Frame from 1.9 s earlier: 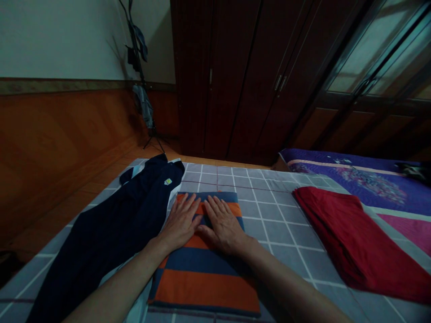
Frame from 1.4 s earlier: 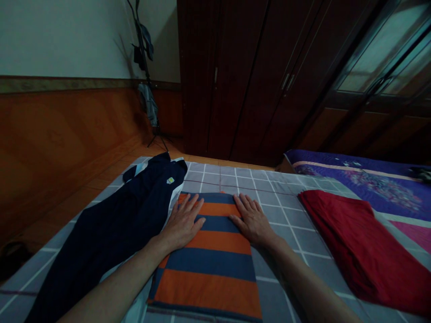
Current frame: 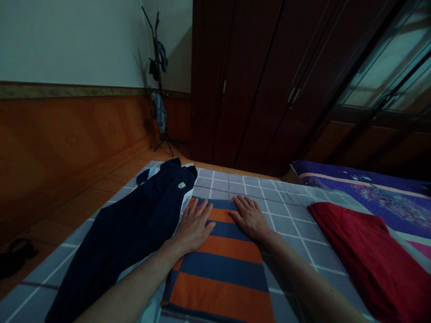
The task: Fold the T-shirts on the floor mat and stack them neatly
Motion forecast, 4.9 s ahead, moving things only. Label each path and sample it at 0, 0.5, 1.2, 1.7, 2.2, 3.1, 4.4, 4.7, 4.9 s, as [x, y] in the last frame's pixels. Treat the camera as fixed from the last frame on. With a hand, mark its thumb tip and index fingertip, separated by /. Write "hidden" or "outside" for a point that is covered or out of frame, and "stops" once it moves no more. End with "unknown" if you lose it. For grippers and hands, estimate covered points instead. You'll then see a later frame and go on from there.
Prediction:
orange and blue striped T-shirt: [219, 251] [219, 251] [221, 251] [224, 253] [222, 252] [221, 251] outside outside [426, 272]
left hand: [214, 223]/[213, 205] [203, 210]/[197, 194] [203, 210]/[197, 191] [208, 206]/[193, 189] [209, 211]/[209, 205] [209, 211]/[207, 203] [414, 199]/[393, 190] [384, 246]/[359, 234] [374, 245]/[345, 227]
right hand: [230, 211]/[233, 197] [223, 203]/[226, 203] [216, 214]/[221, 207] [222, 210]/[219, 206] [228, 201]/[226, 191] [243, 219]/[248, 205] outside outside outside

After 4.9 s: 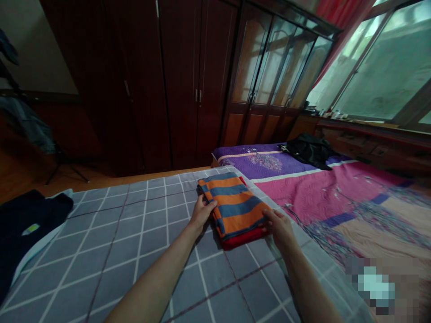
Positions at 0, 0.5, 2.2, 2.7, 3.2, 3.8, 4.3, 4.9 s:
orange and blue striped T-shirt: [234, 204] [250, 196] [236, 204] [220, 198] stops
left hand: [219, 199]/[211, 193] [231, 179]/[228, 171] [70, 254]/[71, 237] [25, 267]/[30, 254] [23, 270]/[32, 252] [22, 273]/[35, 259] outside outside
right hand: [262, 210]/[263, 213] [268, 208]/[270, 208] [247, 186]/[249, 187] unknown

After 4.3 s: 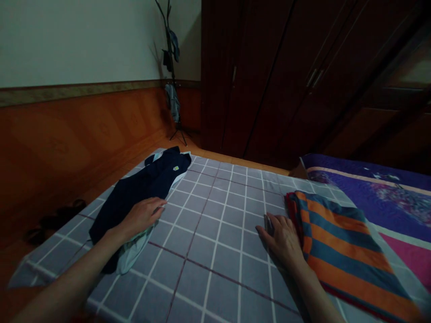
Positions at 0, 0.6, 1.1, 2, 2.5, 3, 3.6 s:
navy T-shirt with white trim: [140, 190] [140, 190] [140, 190] [183, 191] [246, 226] [241, 224] [239, 223]
pale blue T-shirt: [133, 249] [170, 204] [183, 224] [183, 224] [151, 195] [150, 180] [151, 175]
left hand: [163, 209]/[169, 205] [173, 199]/[174, 200] [170, 207]/[173, 194] unknown
right hand: [260, 227]/[264, 215] [260, 228]/[263, 219] [259, 228]/[263, 219] [201, 215]/[195, 208] [283, 219]/[283, 223] [279, 216]/[279, 220] [273, 216]/[283, 213]

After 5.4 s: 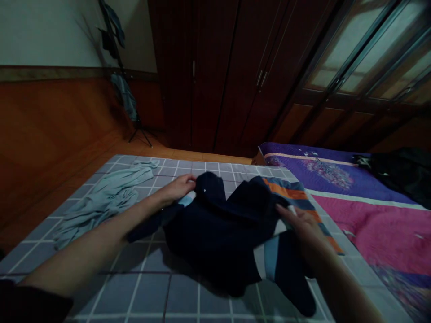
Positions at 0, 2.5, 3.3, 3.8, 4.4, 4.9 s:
navy T-shirt with white trim: [221, 237] [194, 237] [189, 252] [189, 252] [192, 212] [197, 209]
left hand: [195, 184]/[196, 185] [132, 289]/[153, 263] unknown
right hand: [275, 209]/[275, 216] [263, 282]/[246, 273] [253, 252]/[245, 247] [223, 179]/[225, 178] [221, 173]/[220, 174] [221, 174]/[220, 173]

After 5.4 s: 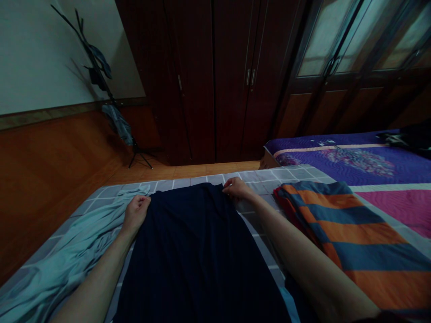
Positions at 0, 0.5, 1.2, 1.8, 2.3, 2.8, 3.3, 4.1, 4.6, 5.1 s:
navy T-shirt with white trim: [199, 260] [200, 258] [205, 261] [209, 255] [210, 254] [212, 253] [211, 262] [210, 306] [205, 290] [202, 303]
left hand: [151, 198]/[149, 201] [148, 198]/[146, 201] [162, 187]/[159, 189] [159, 181]/[159, 184] [188, 182]/[189, 183] [180, 183]/[178, 180] [156, 197]/[154, 192] [111, 304]/[107, 305] outside outside
right hand: [222, 191]/[223, 190] [234, 181]/[237, 180] [242, 179]/[242, 181] [244, 177]/[244, 178] [243, 182]/[242, 181] [248, 178]/[248, 178] [248, 179]/[248, 179] [244, 197]/[247, 181] outside unknown

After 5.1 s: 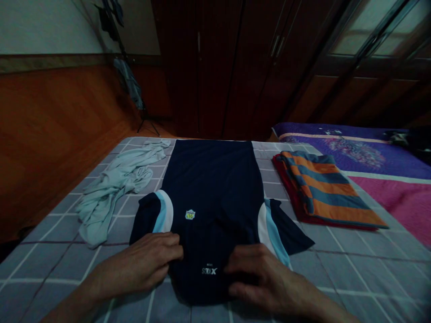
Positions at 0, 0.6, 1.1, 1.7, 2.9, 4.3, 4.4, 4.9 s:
navy T-shirt with white trim: [214, 206] [209, 204] [209, 204] [209, 203] [205, 202] [214, 210] [213, 209] [219, 199]
left hand: [163, 263]/[177, 270] outside/[270, 302] [266, 279]/[278, 280] [262, 240]/[258, 215] [257, 213]/[253, 196] [163, 189]/[165, 185] [148, 191]/[149, 189] [147, 209]/[142, 212]
right hand: [231, 287]/[224, 278] [302, 237]/[307, 245] [322, 243]/[321, 235] [303, 234]/[303, 239] [272, 263]/[258, 243] [243, 227]/[243, 201] [236, 227]/[235, 202] [166, 294]/[155, 249]

